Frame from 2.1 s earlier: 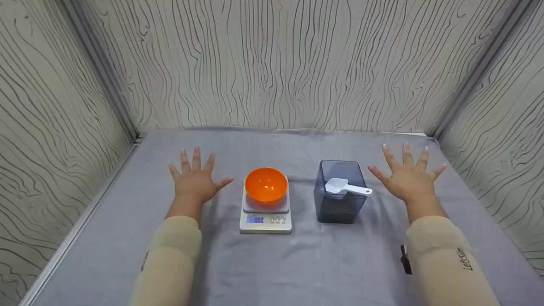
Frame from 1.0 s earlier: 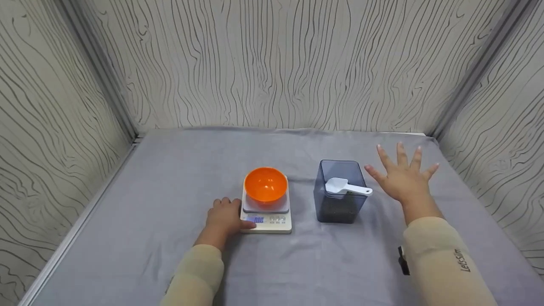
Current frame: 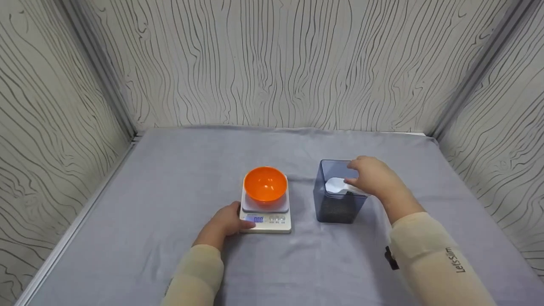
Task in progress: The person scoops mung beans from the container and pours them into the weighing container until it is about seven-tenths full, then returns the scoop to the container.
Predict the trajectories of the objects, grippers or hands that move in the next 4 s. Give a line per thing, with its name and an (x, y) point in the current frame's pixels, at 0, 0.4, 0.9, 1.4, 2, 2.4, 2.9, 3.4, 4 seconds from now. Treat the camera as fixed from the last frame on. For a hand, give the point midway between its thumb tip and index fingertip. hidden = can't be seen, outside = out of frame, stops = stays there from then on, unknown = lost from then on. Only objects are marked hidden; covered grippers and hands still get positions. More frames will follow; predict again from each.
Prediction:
right hand: (354, 182) (356, 196) (355, 196) (360, 187) (355, 189) (349, 192) (353, 193) (359, 191) (368, 191)

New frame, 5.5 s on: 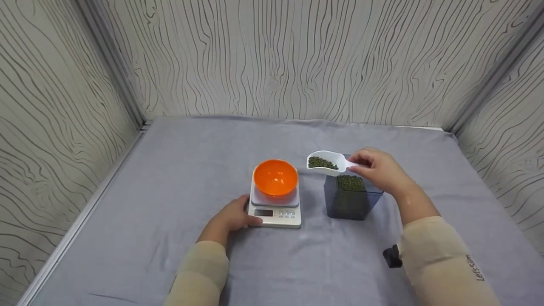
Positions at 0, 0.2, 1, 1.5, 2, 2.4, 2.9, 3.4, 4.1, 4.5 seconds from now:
white plastic scoop: (332, 163) (320, 163) (302, 170) (297, 169) (297, 170) (311, 164) (343, 156) (368, 162) (363, 180) (356, 184)
right hand: (354, 174) (342, 174) (322, 177) (317, 175) (316, 175) (333, 171) (366, 167) (392, 169) (383, 181) (376, 186)

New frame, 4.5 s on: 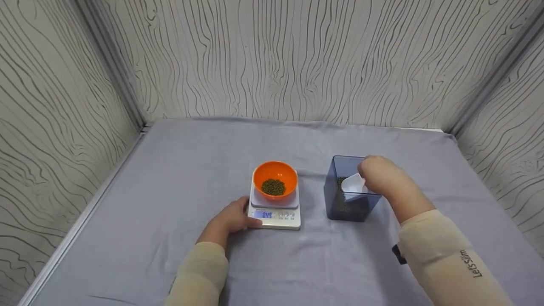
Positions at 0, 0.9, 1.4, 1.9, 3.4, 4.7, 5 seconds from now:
white plastic scoop: (355, 185) (350, 185) (350, 181) (355, 180) (364, 176) (306, 172) (301, 173)
right hand: (375, 188) (362, 192) (368, 189) (374, 187) (386, 187) (328, 180) (321, 179)

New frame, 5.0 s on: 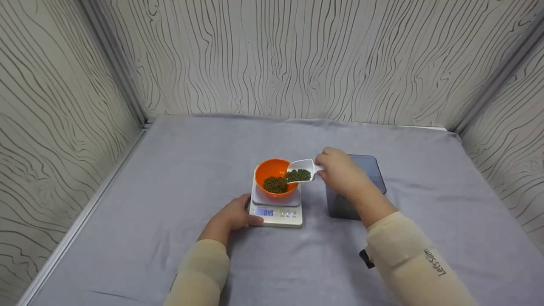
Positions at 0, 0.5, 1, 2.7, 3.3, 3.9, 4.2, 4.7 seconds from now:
white plastic scoop: (303, 171) (295, 169) (303, 168) (369, 175) (361, 182) (353, 183) (352, 182) (356, 180)
right hand: (324, 177) (317, 173) (324, 176) (391, 181) (381, 186) (368, 192) (367, 191) (373, 189)

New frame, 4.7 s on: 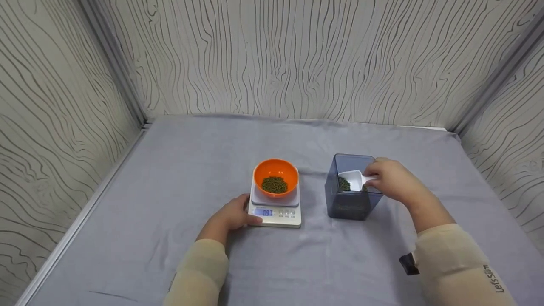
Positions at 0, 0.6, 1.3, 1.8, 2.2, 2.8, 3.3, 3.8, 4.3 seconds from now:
white plastic scoop: (354, 180) (361, 179) (366, 179) (368, 179) (368, 178) (349, 167) (306, 169) (302, 171) (300, 168)
right hand: (371, 189) (380, 189) (388, 190) (389, 192) (389, 192) (371, 180) (329, 179) (322, 180) (320, 177)

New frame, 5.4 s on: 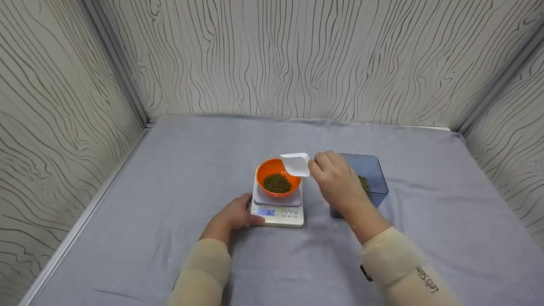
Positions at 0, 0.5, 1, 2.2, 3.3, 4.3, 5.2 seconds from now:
white plastic scoop: (298, 165) (310, 158) (352, 149) (365, 185) (357, 185) (356, 181) (366, 174)
right hand: (322, 171) (336, 166) (377, 160) (384, 190) (372, 193) (374, 190) (388, 186)

